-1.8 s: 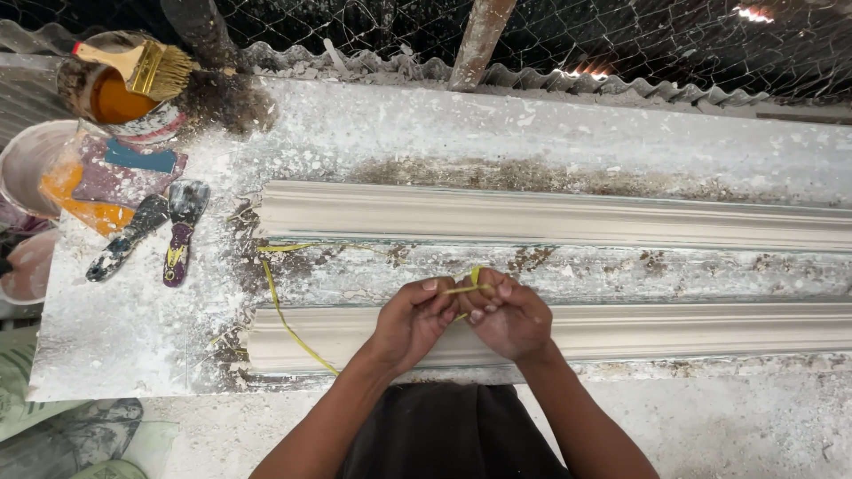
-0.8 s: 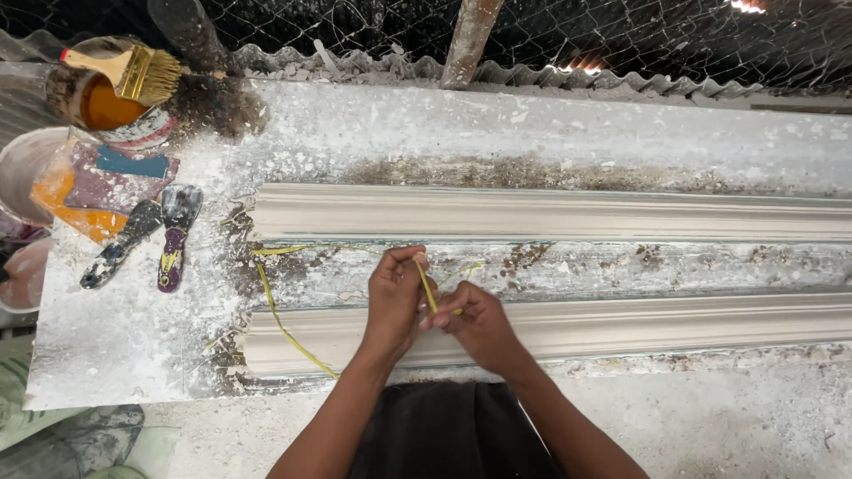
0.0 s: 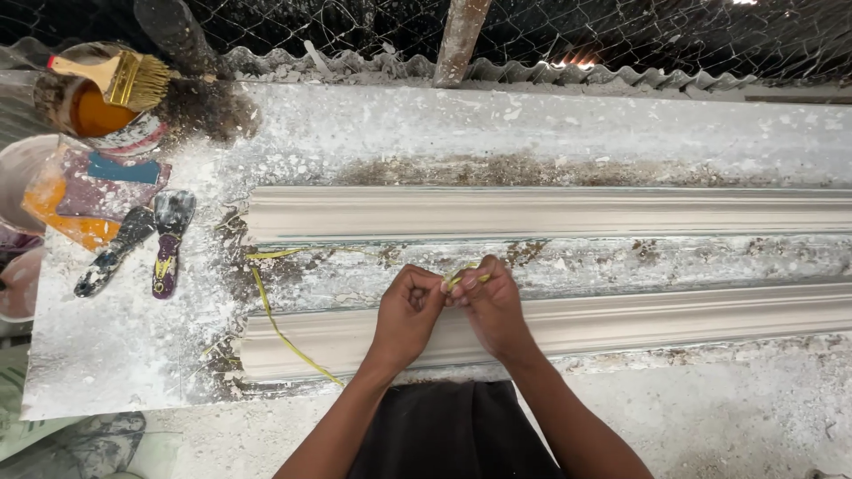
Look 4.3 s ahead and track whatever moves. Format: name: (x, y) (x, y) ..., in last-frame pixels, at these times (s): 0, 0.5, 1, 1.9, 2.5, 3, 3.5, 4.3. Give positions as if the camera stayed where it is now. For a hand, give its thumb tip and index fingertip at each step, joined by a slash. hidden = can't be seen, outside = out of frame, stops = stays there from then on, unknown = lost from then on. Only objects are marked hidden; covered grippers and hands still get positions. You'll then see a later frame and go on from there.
yellow plastic string: (455, 281) (422, 294) (440, 287) (446, 284) (449, 280) (464, 270) stops
yellow plastic string: (277, 330) (277, 330) (277, 330) (277, 330) (277, 330) (265, 303) (406, 416) (638, 258)
left hand: (445, 286)/(441, 285) (408, 260)/(395, 251) (401, 298)/(422, 312) (429, 316)/(428, 314) (332, 301)/(326, 286) (283, 324)/(278, 307) (410, 305)/(417, 294) (537, 282)/(546, 290)
right hand: (473, 276)/(476, 280) (431, 314)/(445, 314) (461, 279)/(464, 284) (456, 281)/(458, 282) (457, 271)/(467, 260) (483, 265)/(486, 251) (431, 295)/(415, 287) (574, 254)/(561, 264)

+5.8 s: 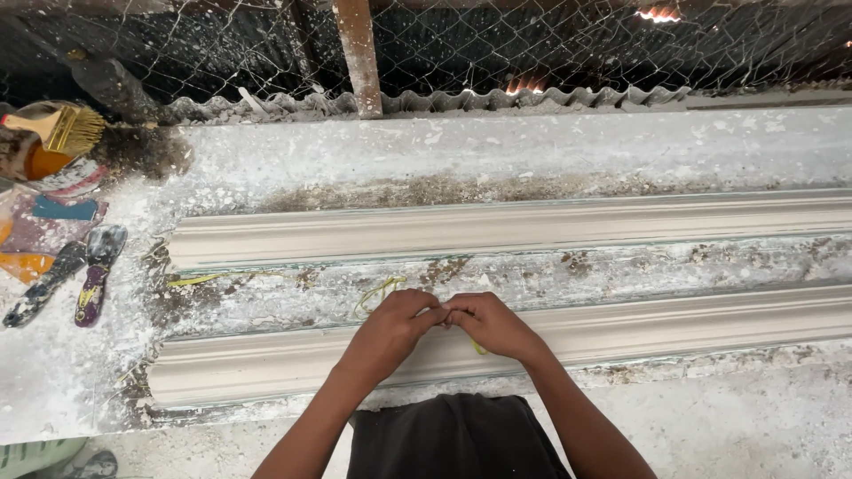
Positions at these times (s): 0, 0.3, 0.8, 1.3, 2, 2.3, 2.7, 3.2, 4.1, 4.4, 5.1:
yellow plastic string: (475, 345) (438, 319) (468, 286) (447, 276) (444, 298) (442, 309) (430, 324) (435, 316) (418, 307) (407, 293) (418, 295)
left hand: (426, 324)/(442, 311) (412, 322)/(425, 311) (436, 296)/(438, 295) (445, 318)/(442, 311) (448, 349)/(455, 349) (442, 322)/(449, 314) (435, 298)/(443, 305) (441, 308)/(447, 308) (424, 304)/(430, 304) (418, 298)/(423, 297) (426, 301)/(431, 303)
right hand: (451, 315)/(444, 317) (452, 328)/(441, 326) (443, 291)/(423, 286) (450, 290)/(443, 283) (461, 346)/(458, 349) (448, 314)/(443, 314) (439, 310)/(441, 303) (444, 314)/(463, 312) (435, 299)/(438, 289) (428, 306)/(426, 295) (437, 293)/(437, 291)

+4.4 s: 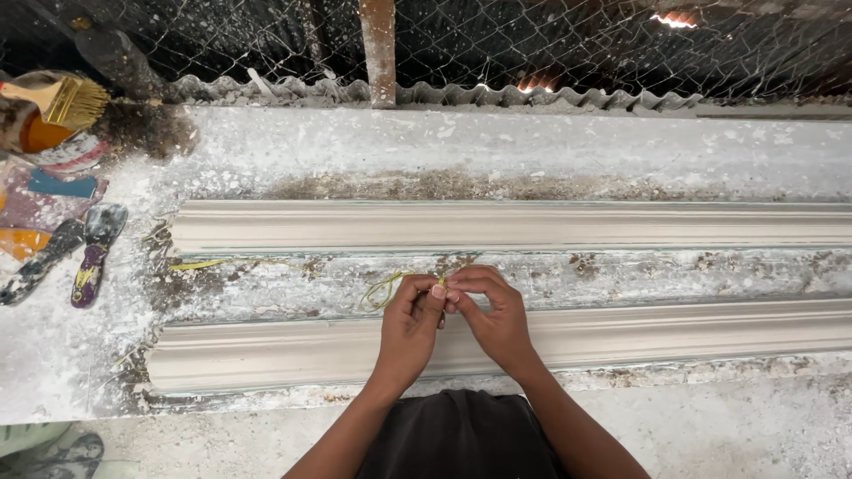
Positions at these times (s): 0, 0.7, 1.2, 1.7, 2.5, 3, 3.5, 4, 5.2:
yellow plastic string: (442, 285) (451, 287) (455, 279) (458, 287) (455, 302) (427, 289) (445, 301) (426, 288) (392, 284)
left hand: (441, 289)/(445, 289) (448, 293)/(452, 295) (451, 294)/(453, 285) (432, 291)/(432, 310) (447, 320)/(465, 318) (399, 286)/(415, 289) (444, 320)/(439, 322) (401, 298)/(415, 297) (383, 300)/(373, 288)
right hand: (450, 298)/(448, 287) (459, 285)/(458, 284) (481, 266)/(476, 261) (475, 282)/(480, 296) (482, 275)/(468, 274) (456, 307)/(460, 307) (470, 283)/(469, 281) (463, 279)/(467, 277) (399, 280)/(406, 276)

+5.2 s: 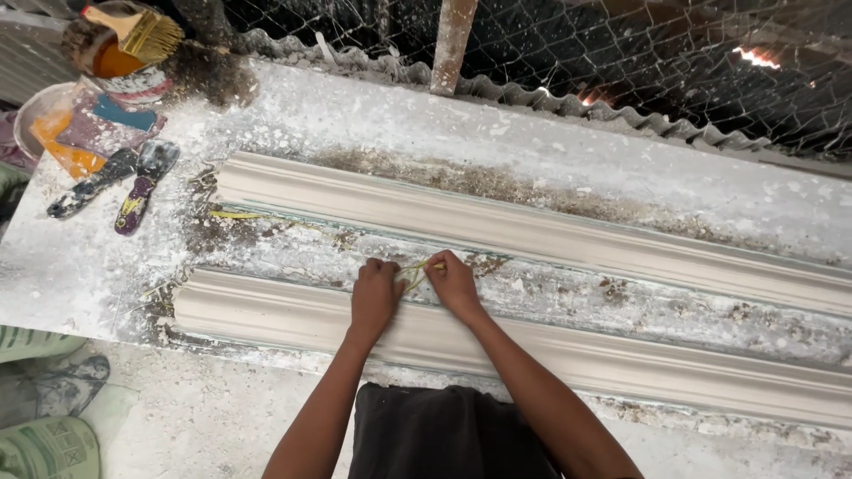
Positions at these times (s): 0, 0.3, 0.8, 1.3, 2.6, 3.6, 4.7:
yellow plastic string: (260, 216) (260, 216) (264, 232) (499, 273) (503, 317) (439, 282) (291, 320)
left hand: (406, 283)/(398, 270) (348, 263)/(357, 243) (333, 247)/(344, 232) (473, 319)/(473, 309) (469, 284)/(472, 282) (426, 292)/(432, 294) (368, 344)/(370, 350)
right hand: (425, 266)/(432, 264) (426, 269)/(436, 257) (486, 286)/(490, 275) (482, 267)/(468, 271) (488, 275)/(467, 275) (430, 293)/(415, 279) (393, 339)/(390, 342)

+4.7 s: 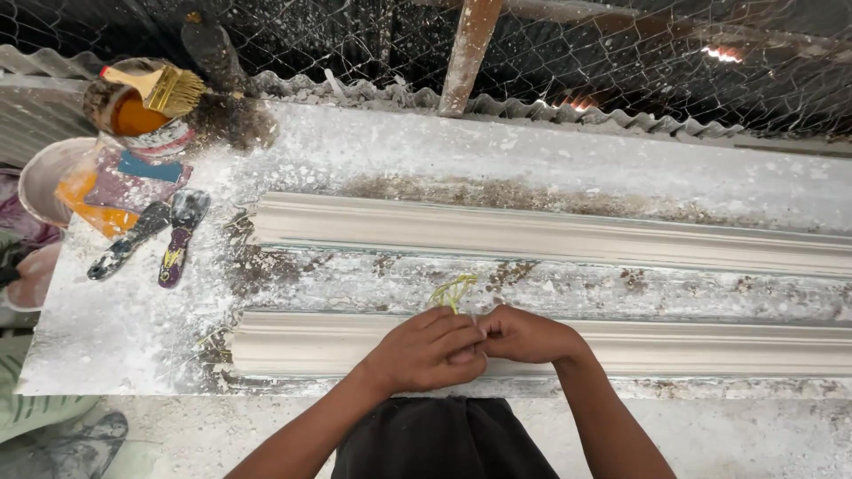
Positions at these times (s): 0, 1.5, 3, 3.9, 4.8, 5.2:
yellow plastic string: (477, 333) (450, 294) (441, 292) (445, 288) (446, 295) (432, 288)
left hand: (471, 354)/(479, 358) (441, 292)/(448, 293) (440, 293)/(439, 293) (432, 305)/(433, 297) (431, 313)/(435, 326) (406, 297)/(419, 298)
right hand: (473, 349)/(468, 352) (454, 294)/(462, 295) (449, 295)/(447, 289) (459, 288)/(458, 275) (466, 293)/(462, 304) (473, 285)/(470, 285)

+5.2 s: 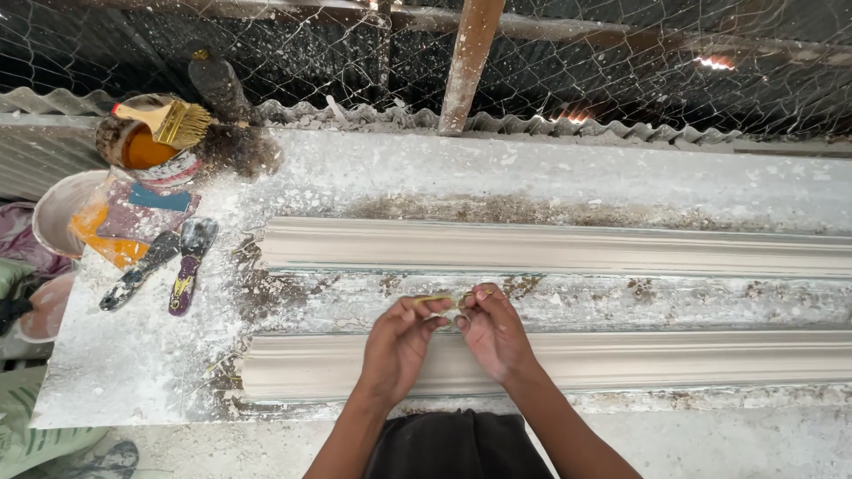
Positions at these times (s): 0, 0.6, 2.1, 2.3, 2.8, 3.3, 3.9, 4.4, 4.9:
yellow plastic string: hidden hidden hidden (463, 297) (463, 297) (466, 299) (465, 297) (489, 295) (543, 297)
yellow plastic string: hidden hidden hidden (467, 295) (467, 295) (467, 298) (466, 297) (489, 295) (543, 297)
yellow plastic string: (442, 299) (441, 305) (458, 304) (438, 311) (469, 313) (463, 304) (464, 300) (487, 299) (535, 299)
left hand: (417, 309)/(430, 311) (410, 297)/(422, 289) (444, 296)/(432, 305) (423, 291)/(413, 283) (464, 332)/(459, 312) (448, 309)/(446, 299) (455, 302)/(455, 285) (485, 300)/(491, 280) (531, 286)/(531, 265)
right hand: (483, 295)/(480, 295) (454, 316)/(460, 320) (471, 312)/(477, 312) (451, 335)/(460, 334) (497, 332)/(505, 332) (475, 300)/(479, 299) (479, 305)/(482, 304) (484, 311)/(486, 299) (534, 315)/(533, 323)

